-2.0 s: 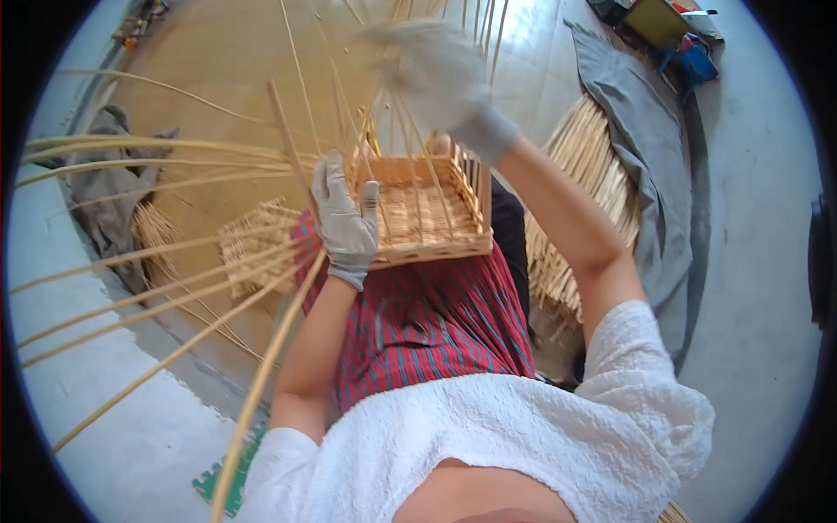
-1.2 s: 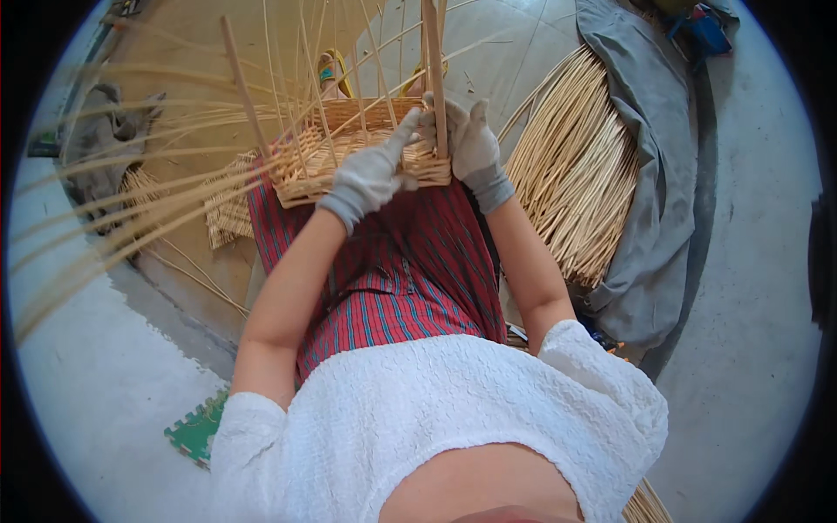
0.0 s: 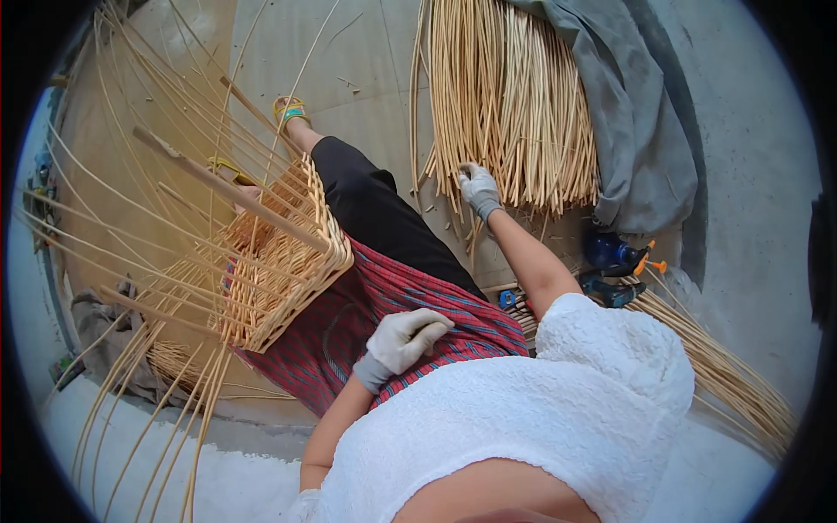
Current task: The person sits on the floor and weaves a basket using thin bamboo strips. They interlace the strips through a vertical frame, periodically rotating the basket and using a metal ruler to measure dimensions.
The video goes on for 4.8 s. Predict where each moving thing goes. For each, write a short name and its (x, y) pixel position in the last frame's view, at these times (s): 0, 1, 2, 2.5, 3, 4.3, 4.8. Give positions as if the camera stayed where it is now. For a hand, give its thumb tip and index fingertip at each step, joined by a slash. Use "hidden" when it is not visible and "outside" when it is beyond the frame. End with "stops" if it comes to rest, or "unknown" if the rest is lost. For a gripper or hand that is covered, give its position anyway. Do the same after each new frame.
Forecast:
thin bamboo strip: hidden hidden (342, 209) (387, 215) (492, 158) (388, 118) (438, 122)
thin bamboo strip: hidden hidden hidden (323, 335) (392, 332) stops
left hand: (437, 323)/(445, 321) (439, 305)/(450, 308) (352, 332)/(364, 311) (311, 384)/(308, 369) (371, 333)/(365, 314) (306, 296)/(270, 267) (278, 280)/(260, 250)
right hand: (461, 174)/(462, 167) (471, 152)/(478, 155) (296, 313)/(268, 282) (387, 214)/(370, 195) (421, 192)/(419, 180) (327, 281)/(293, 228) (311, 263)/(297, 219)

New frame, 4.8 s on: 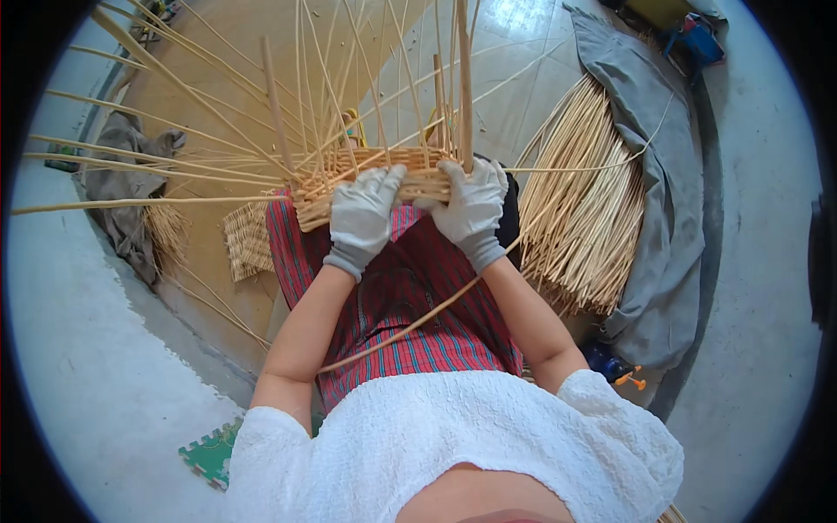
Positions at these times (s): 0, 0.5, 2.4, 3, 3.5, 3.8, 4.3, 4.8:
woven wicker basket with upright stakes: (382, 180) (371, 184) (364, 190) (387, 188) (380, 190) (373, 192) (364, 191) (364, 191)
thin bamboo strip: (575, 169) (562, 153) (267, 266) (247, 124) outside hidden hidden hidden
thin bamboo strip: (476, 280) (476, 280) (476, 280) (476, 280) (476, 280) (473, 282) (429, 208) (520, 246)
left hand: (385, 197)/(397, 164) (380, 228)/(387, 191) (433, 209)/(439, 207) (406, 163)/(412, 157) (427, 126)/(431, 109) (436, 321)/(433, 293) (371, 262)/(373, 257) (375, 260)/(371, 249)
right hand: (422, 203)/(445, 165) (414, 224)/(433, 181) (428, 155)/(420, 152) (422, 192)/(442, 177) (431, 171)/(440, 165) (437, 170)/(445, 157) (438, 202)/(446, 180) (466, 249)/(471, 240)

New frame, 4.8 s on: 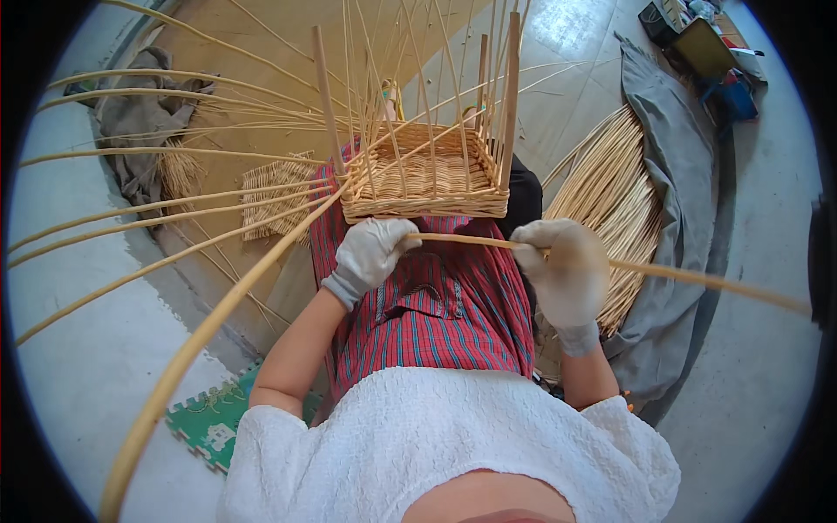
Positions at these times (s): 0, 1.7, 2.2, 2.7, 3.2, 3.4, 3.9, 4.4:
woven wicker basket with upright stakes: (425, 170) (406, 173) (425, 173) stops
thin bamboo strip: (575, 258) (446, 69) (626, 191) stops
left hand: (419, 245)/(417, 233) (445, 173)/(443, 192) (464, 178)/(444, 189) (429, 193)/(430, 190) (505, 291)/(509, 294) (506, 287)/(507, 293) stops
right hand: (528, 251)/(536, 243) (452, 70)/(473, 42) (558, 191)/(535, 183) (536, 261)/(534, 262) (495, 242)/(501, 245) (495, 237)/(502, 241) (527, 237)/(535, 239) (528, 234)/(538, 236)

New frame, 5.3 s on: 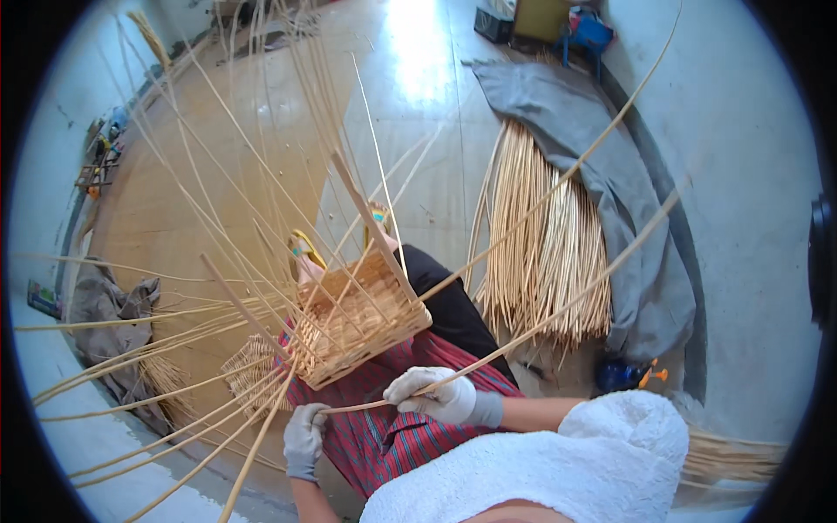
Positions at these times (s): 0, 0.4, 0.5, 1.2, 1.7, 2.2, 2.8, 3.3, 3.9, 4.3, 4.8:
thin bamboo strip: (556, 314) (532, 259) (501, 283) (472, 287) (280, 244) (475, 242) (369, 202) (381, 221) (401, 235) (504, 213) (246, 377)
left hand: (326, 413)/(328, 410) (340, 376)/(323, 351) (344, 374)/(325, 340) (358, 341)/(344, 332) (353, 325)/(363, 331) (360, 326)/(358, 338) (398, 303)/(399, 306) (396, 307)/(368, 291) (413, 309)/(388, 270) (405, 311)/(390, 269) (374, 305)/(369, 294)
right hand: (403, 396)/(399, 388) (442, 309)/(440, 301) (451, 302)/(450, 293) (443, 302)/(442, 299) (294, 262)/(281, 228) (422, 288)/(410, 297) (388, 247)/(380, 224) (422, 228)/(415, 213) (408, 217)/(404, 204) (468, 243)/(477, 232) (342, 286)/(324, 264)

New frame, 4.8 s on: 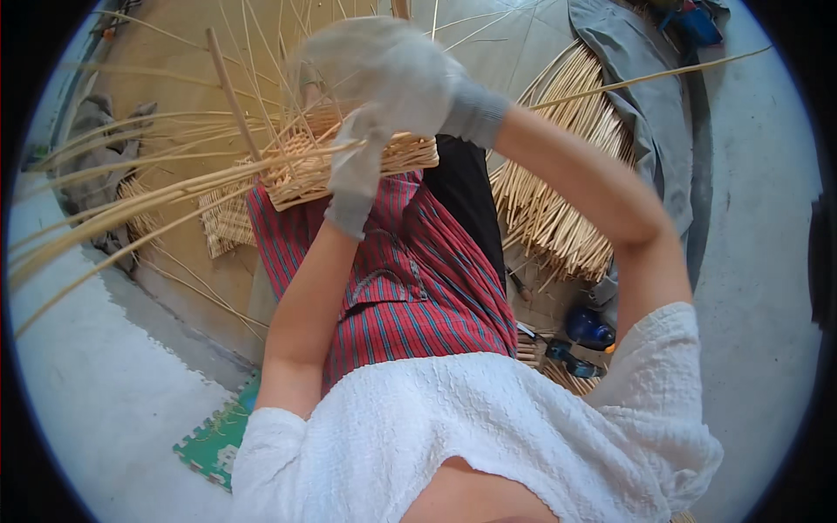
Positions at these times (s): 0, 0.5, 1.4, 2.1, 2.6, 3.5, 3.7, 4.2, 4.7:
woven wicker basket with upright stakes: (343, 154) (373, 145) (348, 148) (379, 143) (366, 149) (358, 150) (360, 146) (353, 152) (350, 137)
thin bamboo strip: (196, 180) (210, 151) (250, 68) hidden hidden hidden hidden hidden hidden
thin bamboo strip: hidden hidden hidden hidden hidden hidden hidden (553, 147) (502, 173)
left hand: (382, 135)/(381, 122) (335, 92)/(331, 94) (234, 72)/(236, 82) (341, 164)/(308, 130) (403, 220)/(414, 193) (401, 222)/(415, 205) (402, 219)/(415, 203) (402, 220)/(415, 204) (400, 200)/(412, 195)
right hand: (355, 85)/(341, 56) (399, 142)/(419, 125) (417, 119)/(433, 84) (460, 189)/(460, 168) (511, 203)/(516, 199) (520, 201)/(523, 201) (517, 198)/(521, 197) (520, 185)/(527, 189) (433, 252)/(414, 262)

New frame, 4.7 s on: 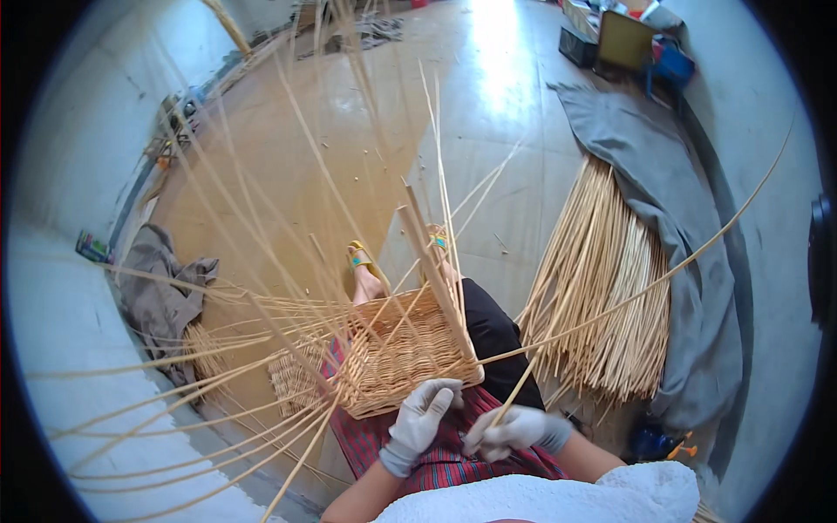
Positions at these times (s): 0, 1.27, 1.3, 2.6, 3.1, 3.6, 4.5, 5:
thin bamboo strip: (536, 356) (532, 367) (526, 360) (539, 364) (540, 368) (493, 291) (508, 322) (441, 269)
left hand: (453, 398)/(463, 390) (356, 422)/(350, 413) (356, 420)/(350, 412) (355, 410)/(346, 400) (394, 411)/(369, 391) (392, 388)/(393, 393) (394, 378)/(387, 391) (438, 370)/(439, 371)
right hand: (485, 434)/(471, 441) (476, 389)/(480, 374) (482, 378)/(487, 368) (475, 383)/(481, 380) (478, 383)/(484, 380) (426, 360)/(426, 351) (442, 400)/(430, 404) (447, 347)/(448, 326)

